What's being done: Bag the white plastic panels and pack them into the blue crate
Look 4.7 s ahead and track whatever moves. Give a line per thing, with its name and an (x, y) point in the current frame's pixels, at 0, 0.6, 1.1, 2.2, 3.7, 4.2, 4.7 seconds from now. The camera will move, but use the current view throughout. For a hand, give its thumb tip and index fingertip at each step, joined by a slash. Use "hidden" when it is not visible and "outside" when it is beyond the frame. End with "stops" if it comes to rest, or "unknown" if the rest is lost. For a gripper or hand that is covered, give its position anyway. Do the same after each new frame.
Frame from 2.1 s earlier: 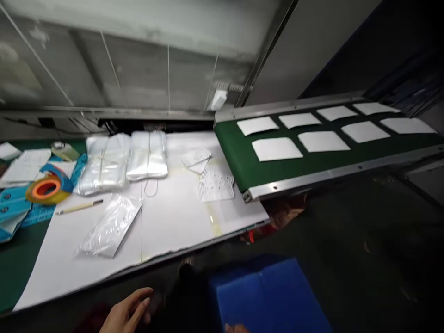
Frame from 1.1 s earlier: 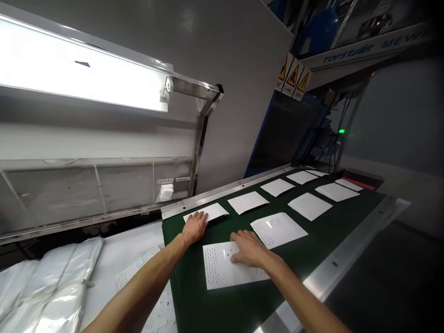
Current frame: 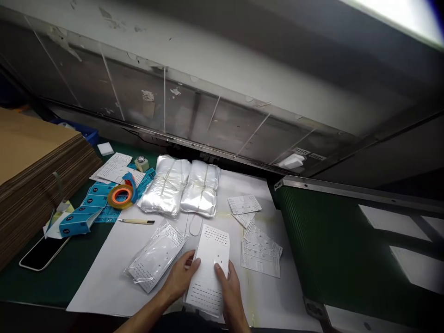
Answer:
white perforated plastic panel: (210, 268) (223, 266) (227, 263) (207, 248) (198, 319) (215, 305) (211, 300)
clear plastic bag: hidden hidden (197, 200) (201, 280) (215, 246) (213, 305) (211, 300)
left hand: (197, 256)/(199, 250) (212, 208)/(210, 205) (211, 200)/(208, 201) (208, 256)/(205, 261) (201, 273)/(203, 260) (194, 304)/(199, 282) outside
right hand: (221, 262)/(221, 252) (234, 263)/(240, 256) (244, 258)/(252, 252) (213, 269)/(210, 257) (242, 297)/(235, 283) unknown

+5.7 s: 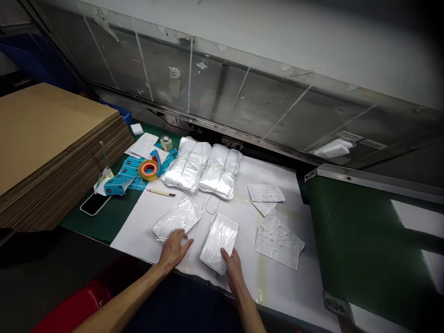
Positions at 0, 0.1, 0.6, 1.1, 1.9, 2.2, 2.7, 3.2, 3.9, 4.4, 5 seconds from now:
white plastic panels in clear bag: (177, 220) (178, 219) (136, 222) hidden hidden hidden (138, 224) stops
white perforated plastic panel: (219, 242) (218, 243) (203, 237) (210, 231) stops
white perforated plastic panel: (434, 270) (434, 270) (434, 270) (434, 270) outside (317, 248) (230, 252) (241, 238) (244, 245) (234, 203) (237, 220)
white perforated plastic panel: (420, 218) (420, 218) (420, 218) (420, 218) (436, 217) (303, 222) hidden hidden hidden hidden hidden
clear plastic bag: (219, 242) (218, 243) (203, 237) (210, 231) stops
clear plastic bag: hidden hidden hidden hidden hidden hidden hidden hidden (223, 183) (242, 225) (242, 247)
left hand: (194, 240)/(190, 233) (190, 237)/(184, 216) (145, 227)/(134, 213) (270, 221)/(271, 205) outside (341, 230)/(338, 228) (228, 239)/(232, 238) (233, 192)/(230, 188) (233, 185)/(230, 186) (243, 200)/(243, 202) (237, 234)/(232, 239)
right hand: (223, 246)/(224, 243) (221, 247)/(224, 243) (209, 245)/(215, 241) (396, 290)/(393, 278) outside (414, 270)/(387, 255) (255, 247)/(257, 235) (250, 250)/(247, 232) (256, 246)/(252, 236) (249, 213)/(244, 210) (254, 236)/(243, 232)

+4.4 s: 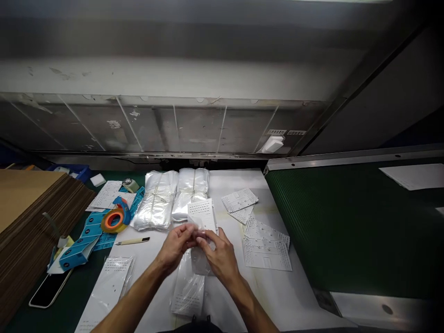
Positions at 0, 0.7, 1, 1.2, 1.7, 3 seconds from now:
white perforated plastic panel: (203, 227) (206, 255) (236, 266) outside (195, 329) (180, 314)
clear plastic bag: (200, 254) (197, 291) (196, 265) (195, 253) (196, 295) (179, 315)
left hand: (193, 227)/(198, 228) (188, 270)/(184, 279) (190, 254)/(194, 249) (189, 249)/(194, 243) (179, 284)/(185, 276) unknown
right hand: (204, 238)/(203, 234) (211, 263)/(204, 261) (242, 264)/(234, 254) (233, 304)/(224, 294) (228, 294)/(231, 275) (196, 276)/(184, 286)

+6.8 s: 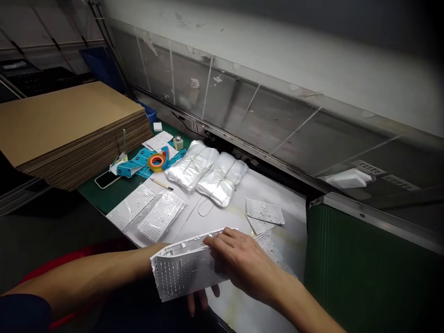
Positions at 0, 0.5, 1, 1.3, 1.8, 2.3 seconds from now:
white perforated plastic panel: (191, 268) (203, 240) (201, 250) (210, 247) (224, 248) (233, 253)
right hand: (218, 255)/(202, 247) (220, 235)/(217, 231) (215, 248)/(214, 245) (221, 249)/(228, 245) (226, 264)/(228, 249) (237, 258)/(247, 252)

